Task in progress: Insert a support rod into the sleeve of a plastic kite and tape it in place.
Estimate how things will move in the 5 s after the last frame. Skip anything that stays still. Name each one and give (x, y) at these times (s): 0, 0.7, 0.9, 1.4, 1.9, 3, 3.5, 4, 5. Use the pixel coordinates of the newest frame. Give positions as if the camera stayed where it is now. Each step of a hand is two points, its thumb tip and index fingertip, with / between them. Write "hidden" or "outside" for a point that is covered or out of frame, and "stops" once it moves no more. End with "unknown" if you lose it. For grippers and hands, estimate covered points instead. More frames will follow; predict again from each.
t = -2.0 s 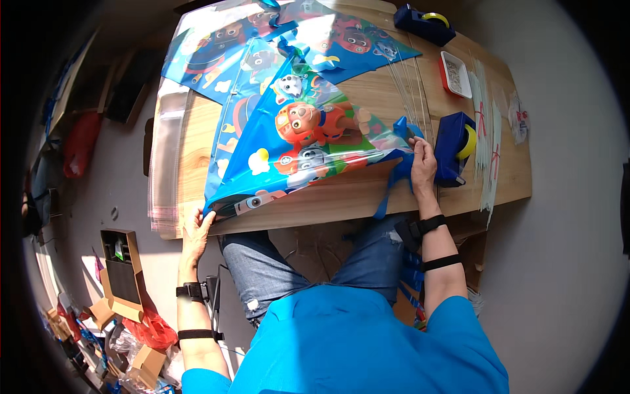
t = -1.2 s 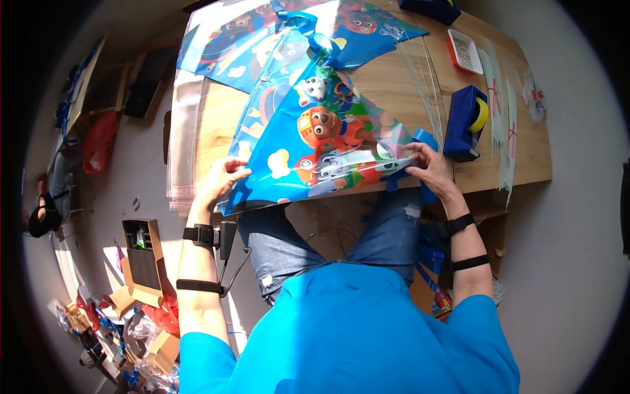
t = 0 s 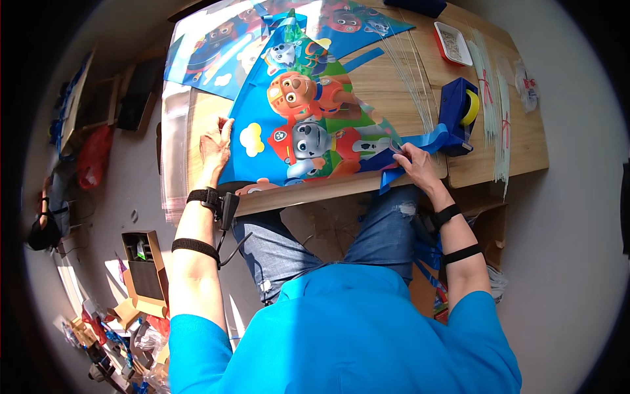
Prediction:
left hand: (231, 120)/(227, 123) (268, 209)/(248, 181) (224, 204)/(194, 191) (212, 196)/(210, 196) (217, 201)/(212, 200) (276, 214)/(260, 181) (269, 216)/(257, 185) (273, 215)/(257, 179) (269, 198)/(262, 176)
right hand: (395, 157)/(401, 155) (399, 149)/(406, 150) (401, 145)/(406, 147) (407, 139)/(412, 143) (405, 138)/(411, 142) (402, 131)/(413, 141) (338, 174)/(332, 149) (311, 196)/(304, 169) (403, 165)/(413, 158)

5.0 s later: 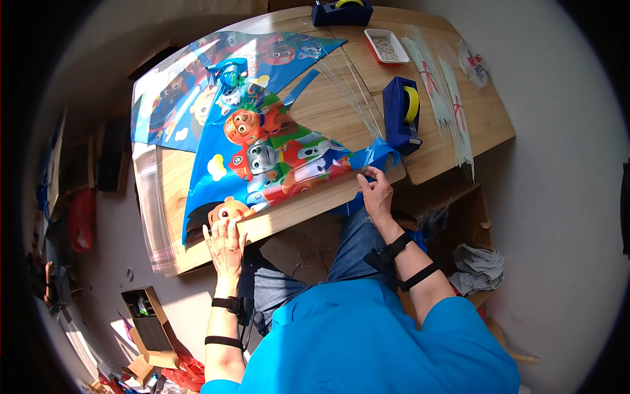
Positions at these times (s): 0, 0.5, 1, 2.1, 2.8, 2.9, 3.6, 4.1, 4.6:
blue cartoon-print plastic kite with ribbon tails: (254, 148) (255, 145) (255, 144) (252, 161) stops
left hand: (244, 235)/(232, 217) (270, 217)/(275, 196) (275, 205)/(283, 188) (266, 221)/(271, 209) (297, 239)/(290, 210) (299, 239)/(290, 210) (209, 255)/(189, 244) (279, 246)/(264, 217) (269, 240)/(261, 215)
right hand: (360, 176)/(369, 167) (352, 158)/(355, 167) (353, 155)/(356, 164) (497, 119)/(488, 112) (304, 227)/(297, 198) (310, 224)/(303, 197) (317, 219)/(304, 197) (312, 218)/(303, 196) (354, 170)/(359, 166)

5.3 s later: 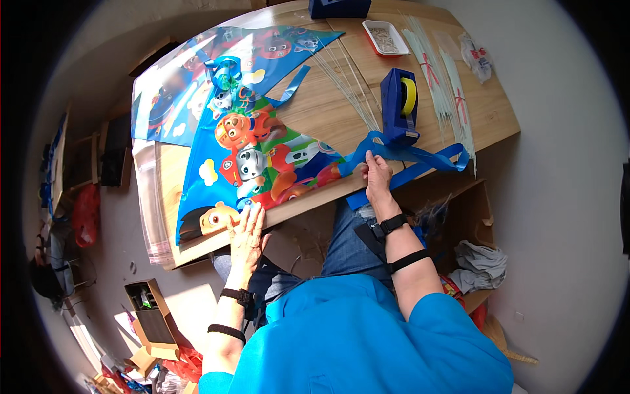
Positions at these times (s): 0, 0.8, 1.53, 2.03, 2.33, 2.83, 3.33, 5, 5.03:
left hand: (268, 237)/(262, 208) (274, 239)/(269, 210) (275, 235)/(264, 207) (272, 236)/(266, 208) (272, 232)/(267, 202) (274, 234)/(269, 206) (275, 236)/(272, 210) (240, 235)/(235, 221) (239, 238)/(230, 222)
right hand: (367, 150)/(366, 160) (344, 177)/(349, 170) (343, 182)/(351, 181) (343, 177)/(346, 178) (341, 175)/(347, 178) (343, 176)/(349, 180) (347, 175)/(350, 183) (295, 204)/(291, 201) (296, 204)/(291, 201)

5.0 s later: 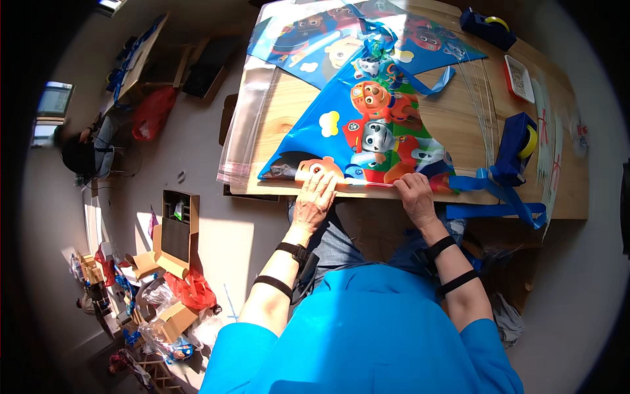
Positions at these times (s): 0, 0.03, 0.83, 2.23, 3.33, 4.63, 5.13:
blue cartoon-print plastic kite with ribbon tails: (370, 123) (371, 123) (372, 122) (376, 122) (384, 122) (372, 120) (374, 121)
left hand: (332, 192)/(335, 177) (329, 194)/(330, 176) (309, 201)/(303, 175) (391, 216)/(403, 185) (397, 212)/(410, 182) (384, 160)/(391, 140) (343, 175)/(350, 160)
right hand: (401, 188)/(399, 184) (401, 189)/(399, 184) (413, 193)/(411, 186) (462, 187)/(464, 187) (492, 173)/(489, 165) (425, 169)/(429, 171) (432, 171)/(434, 164)

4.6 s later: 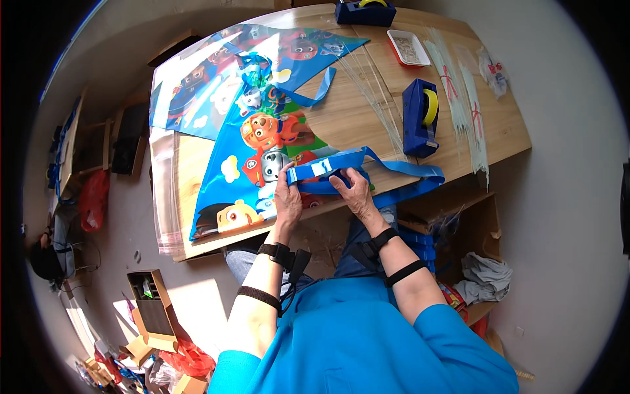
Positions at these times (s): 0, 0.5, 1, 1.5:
left hand: (291, 183)/(291, 162) (260, 212)/(261, 196) (253, 211)/(251, 190) (253, 211)/(249, 188)
right hand: (328, 177)/(338, 176) (337, 176)/(340, 168) (345, 174)/(346, 170) (271, 225)/(273, 215)

